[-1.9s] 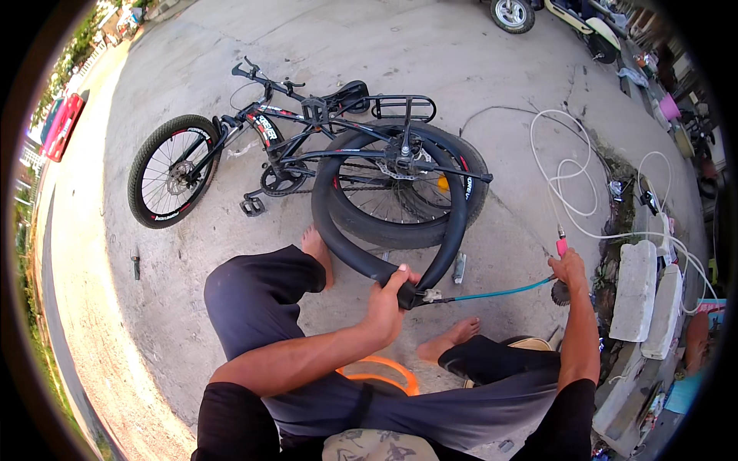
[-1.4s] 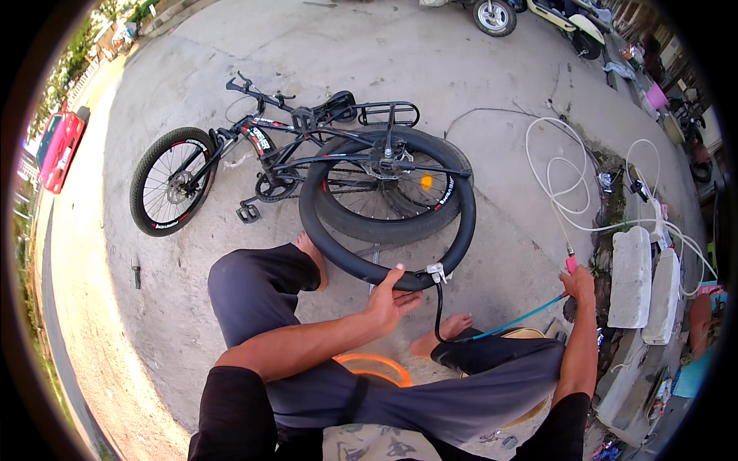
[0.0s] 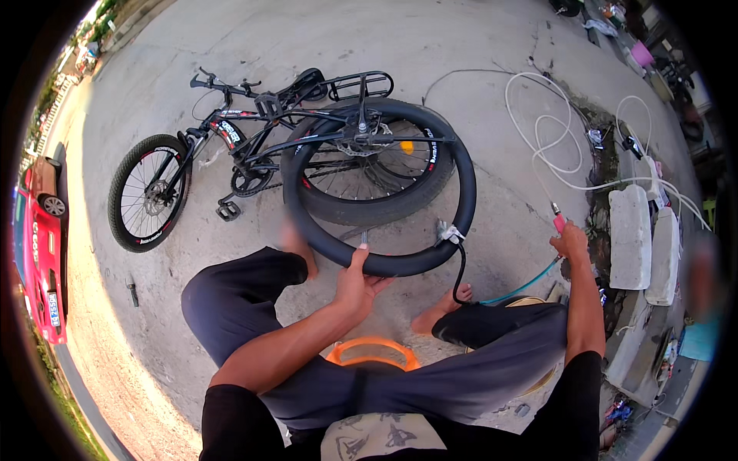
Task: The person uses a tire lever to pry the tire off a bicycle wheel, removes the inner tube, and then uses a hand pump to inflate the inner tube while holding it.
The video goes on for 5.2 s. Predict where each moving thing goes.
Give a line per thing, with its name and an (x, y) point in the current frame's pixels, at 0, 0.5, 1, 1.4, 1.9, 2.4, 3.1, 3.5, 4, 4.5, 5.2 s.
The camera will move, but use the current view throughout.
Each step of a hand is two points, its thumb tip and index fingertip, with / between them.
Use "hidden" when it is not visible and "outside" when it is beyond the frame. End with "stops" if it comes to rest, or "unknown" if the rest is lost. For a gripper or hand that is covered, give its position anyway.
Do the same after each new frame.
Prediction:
black rubber inner tube: (394, 266) (395, 267) (398, 269) (401, 269) (403, 270) (407, 269) (400, 271) (395, 266) (388, 282) (344, 276) (343, 277)
pink tire inflator with gauge and hose: (560, 227) (563, 228) (558, 227) (556, 225) (554, 225) (550, 223) (537, 243) (537, 243) (533, 246) (537, 244) (532, 235)
left hand: (367, 246)/(377, 257) (365, 247)/(380, 257) (366, 249)/(383, 258) (368, 250)/(384, 259) (368, 249)/(389, 260) (370, 249)/(386, 261) (364, 249)/(385, 262) (358, 244)/(383, 258) (411, 310)/(412, 324) (435, 268)/(421, 266) (434, 272)/(423, 265)
right hand: (557, 239)/(570, 231) (553, 245)/(565, 237) (550, 246)/(563, 234) (550, 245)/(563, 232) (552, 245)/(563, 231) (553, 240)/(563, 230) (546, 235)/(551, 227) (489, 220)/(485, 206) (455, 248)/(448, 234) (452, 242)/(435, 227) (461, 238)/(441, 225)

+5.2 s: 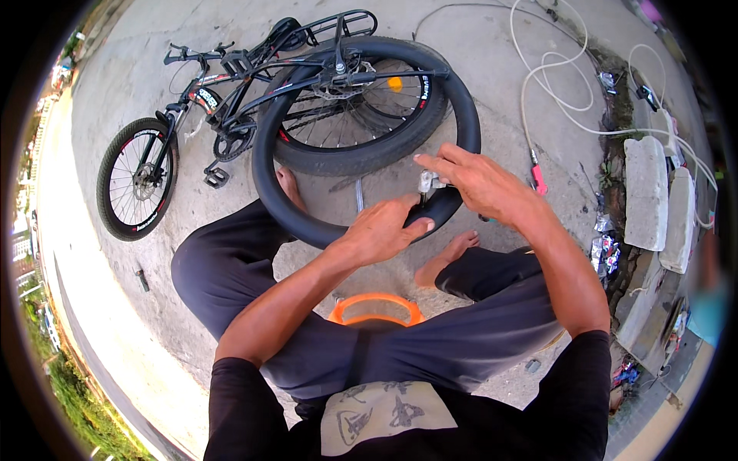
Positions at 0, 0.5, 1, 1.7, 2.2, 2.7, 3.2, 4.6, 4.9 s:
black rubber inner tube: (326, 236) (436, 216) (440, 213) (433, 211) (434, 208) (434, 207) (432, 206) (435, 180) (437, 180)
pink tire inflator with gauge and hose: (540, 181) (499, 214) (539, 185) stops
left hand: (428, 223)/(417, 214) (418, 242)/(407, 224) (425, 239)/(408, 213) (418, 239)/(412, 205) (416, 216)/(412, 208) (421, 216)/(418, 209) (416, 221)/(415, 211) stops
right hand: (457, 182)/(432, 168) (469, 167)/(457, 163) (454, 180)/(484, 210) (443, 183)/(436, 183) (442, 184)/(433, 179) (442, 185)/(435, 178) (441, 184)/(435, 177) (428, 186)/(440, 171) (429, 197)/(442, 172)

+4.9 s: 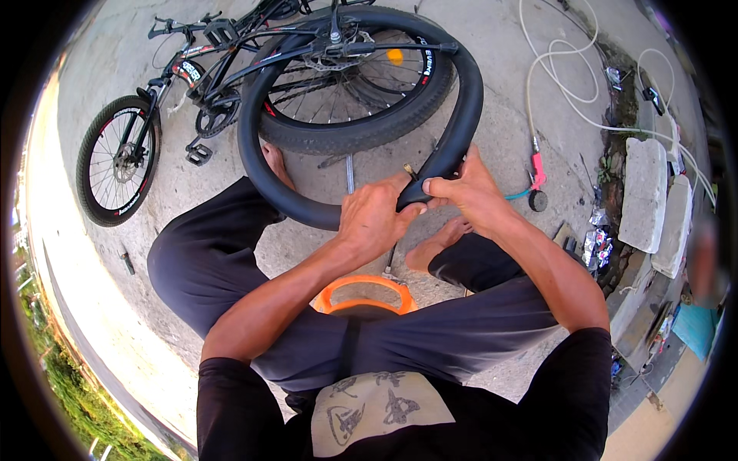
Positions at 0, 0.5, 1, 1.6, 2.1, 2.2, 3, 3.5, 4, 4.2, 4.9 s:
black rubber inner tube: (438, 165) (438, 164) (429, 178) (449, 195) (444, 194) (451, 191) (425, 175) (422, 161) (445, 167) (434, 171) (425, 166)
left hand: (419, 209)/(409, 192) (418, 208)/(409, 192) (419, 208)/(409, 194) (429, 228)/(419, 210) (430, 224)/(418, 207) (435, 220)/(426, 203) (419, 204)/(413, 211) (404, 194)/(391, 191) (440, 209)/(434, 213) (430, 210)/(411, 214) (417, 205)/(404, 196)
right hand: (429, 183)/(443, 156) (432, 182)/(444, 157) (437, 160)/(444, 148) (461, 122)/(460, 136) (444, 124)/(449, 137) (451, 122)/(454, 136) (428, 116)/(427, 128) (429, 109)/(425, 120) (456, 89)/(448, 100) (451, 85)/(439, 96) (434, 93)/(427, 115)

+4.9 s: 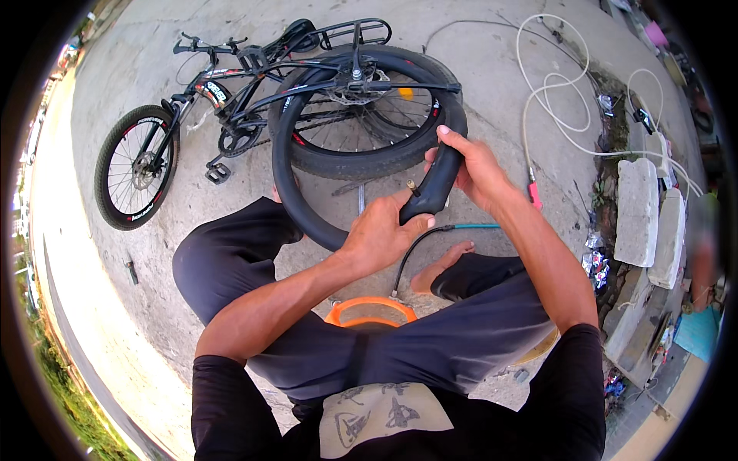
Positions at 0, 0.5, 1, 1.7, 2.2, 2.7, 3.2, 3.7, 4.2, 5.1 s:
black rubber inner tube: (435, 190) (436, 191) (429, 196) (434, 179) (419, 207) (417, 211) (415, 212) (413, 214) (417, 209) (438, 197)
left hand: (428, 223)/(416, 217) (426, 181)/(418, 206) (399, 157)/(423, 193) (409, 171)/(410, 197) (413, 163)/(416, 179) (407, 160)/(408, 174) (406, 164)/(412, 178) (409, 169)/(414, 183) (407, 162)/(413, 178) (421, 217)/(409, 215)
right hand: (443, 127)/(436, 147) (435, 160)/(436, 184) (439, 161)/(438, 180) (422, 186)/(431, 196) (429, 191)/(427, 181) (428, 193)/(425, 185) (425, 193)/(423, 187) (423, 192)/(423, 189) (427, 188)/(428, 184) (429, 214)/(452, 221)

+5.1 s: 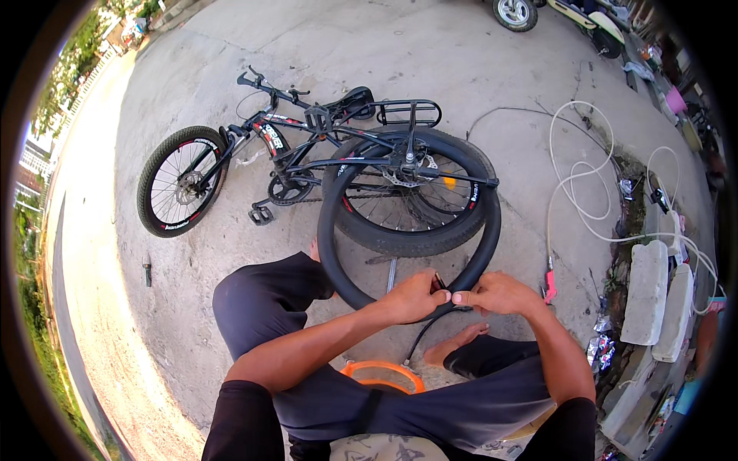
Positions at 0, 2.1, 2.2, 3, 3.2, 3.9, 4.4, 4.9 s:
black rubber inner tube: (466, 280) (455, 299) (455, 299) (453, 299) (454, 298) (456, 296) (457, 296) (459, 308)
left hand: (448, 296)/(437, 292) (425, 316)/(437, 291) (425, 316)/(437, 291) (422, 316)/(434, 292) (423, 314)/(434, 292) (422, 313)/(436, 290) (415, 318)/(431, 294) (414, 331)/(419, 318)
right hand: (456, 295)/(475, 302) (468, 292)/(490, 294) (468, 292)/(489, 294) (467, 292)/(488, 290) (469, 291)/(488, 290) (471, 284)/(489, 284) (477, 260)/(486, 251) (470, 260)/(470, 230)

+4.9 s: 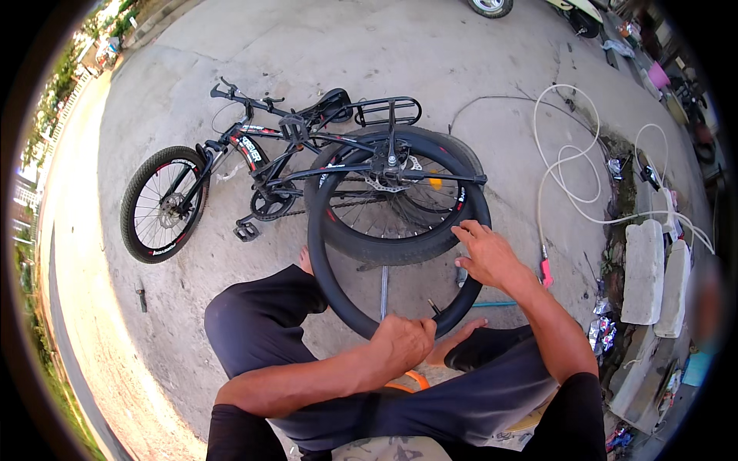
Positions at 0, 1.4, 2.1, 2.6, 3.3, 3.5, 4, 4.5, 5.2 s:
black rubber inner tube: (454, 311) (457, 297) (451, 277) (458, 271) (448, 271) (444, 278) (443, 281) (463, 302) (453, 300)
left hand: (411, 339)/(415, 326) (420, 315)/(423, 300) (442, 241)/(441, 265) (442, 230)/(452, 243) (431, 218)/(446, 244) (432, 225)/(445, 249) (432, 238)/(440, 258) (443, 327)/(432, 318) (416, 359)/(408, 346)
right hand: (462, 261)/(459, 231) (473, 285)/(492, 316) (462, 249)/(455, 263) (472, 243)/(462, 253) (459, 258)/(455, 250) (457, 264)/(451, 257) (454, 265)/(448, 268) (487, 249)/(503, 260) (471, 247)/(472, 225)

